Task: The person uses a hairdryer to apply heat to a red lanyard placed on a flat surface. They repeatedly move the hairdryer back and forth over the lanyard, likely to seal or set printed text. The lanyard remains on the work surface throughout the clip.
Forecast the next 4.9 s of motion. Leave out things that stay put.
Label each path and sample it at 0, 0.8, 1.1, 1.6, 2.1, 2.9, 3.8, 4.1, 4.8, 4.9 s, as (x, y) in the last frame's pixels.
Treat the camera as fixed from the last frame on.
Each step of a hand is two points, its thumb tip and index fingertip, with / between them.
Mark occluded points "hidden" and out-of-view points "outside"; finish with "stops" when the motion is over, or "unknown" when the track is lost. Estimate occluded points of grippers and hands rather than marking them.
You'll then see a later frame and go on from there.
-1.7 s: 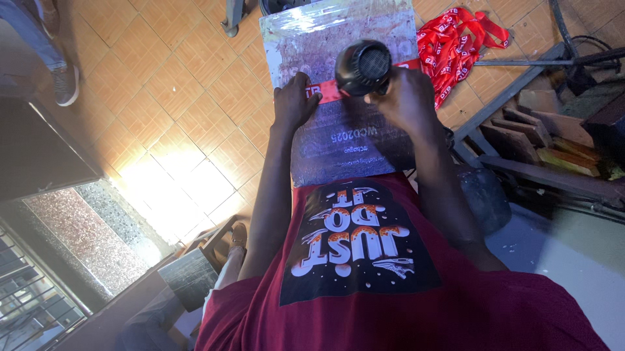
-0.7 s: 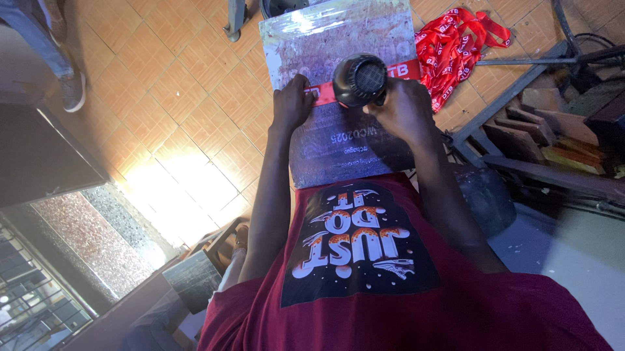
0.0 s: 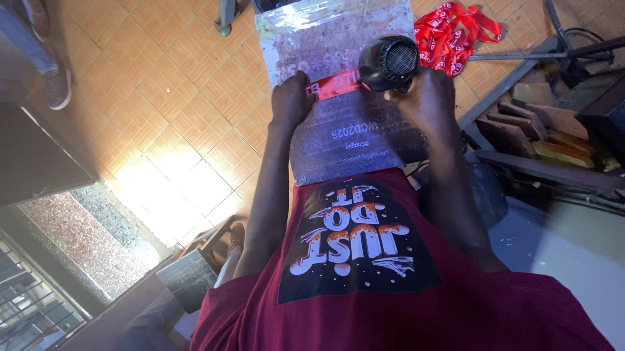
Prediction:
black hairdryer: (389, 64) (394, 62) (350, 72) (374, 72) (344, 87) (361, 78) (377, 74) (390, 66) (348, 73) (357, 71)
red printed lanyard: (340, 85) (337, 85) (319, 89) (333, 85) (311, 90) (324, 87) (337, 83) (343, 82) (317, 88) (322, 88)
left hand: (314, 98)/(308, 86) (284, 97)/(278, 94) (309, 89)/(306, 84) (303, 85)/(302, 84) (300, 86)/(301, 85) (303, 88)/(301, 86) (321, 84)/(318, 79) (327, 76)/(328, 77) (307, 88)/(306, 82) (302, 90)/(302, 85)
right hand: (390, 91)/(402, 85) (392, 91)/(408, 88) (358, 98)/(371, 95) (378, 98)/(389, 94) (356, 107)/(369, 104) (368, 105)/(380, 100) (376, 101)/(391, 94) (387, 96)/(398, 85) (357, 99)/(367, 92) (364, 98)/(376, 90)

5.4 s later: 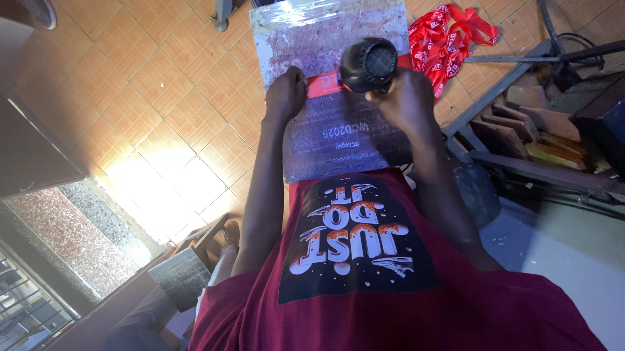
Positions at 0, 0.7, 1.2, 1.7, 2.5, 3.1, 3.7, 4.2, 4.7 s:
black hairdryer: (368, 66) (373, 71) (352, 77) (377, 75) (382, 77) (399, 63) (353, 74) (386, 64) (351, 73)
red printed lanyard: (329, 83) (332, 81) (319, 84) (334, 81) (340, 82) (339, 79) (318, 86) (337, 81) (314, 86)
left hand: (304, 82)/(301, 81) (308, 83)/(304, 80) (307, 77)/(306, 78) (308, 81)/(306, 80) (327, 80)/(324, 74) (293, 83)/(296, 77) (307, 85)/(303, 78) stops
right hand: (370, 93)/(382, 88) (378, 98)/(389, 93) (361, 99)/(370, 97) (381, 102)/(392, 101) (379, 106)/(393, 99) (396, 93)/(407, 86) (361, 99)/(373, 94) (380, 94)/(398, 86) (352, 107)/(373, 91)

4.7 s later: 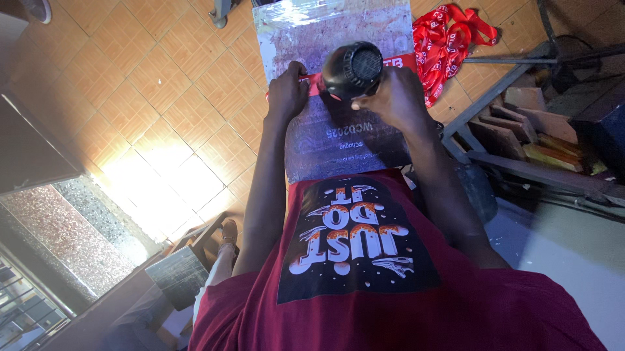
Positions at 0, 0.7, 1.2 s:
black hairdryer: (352, 71) (369, 75) (355, 62)
red printed lanyard: (314, 84) (328, 81) (318, 83)
right hand: (352, 106)/(373, 90) (371, 104)/(387, 95) (359, 91)/(373, 84)

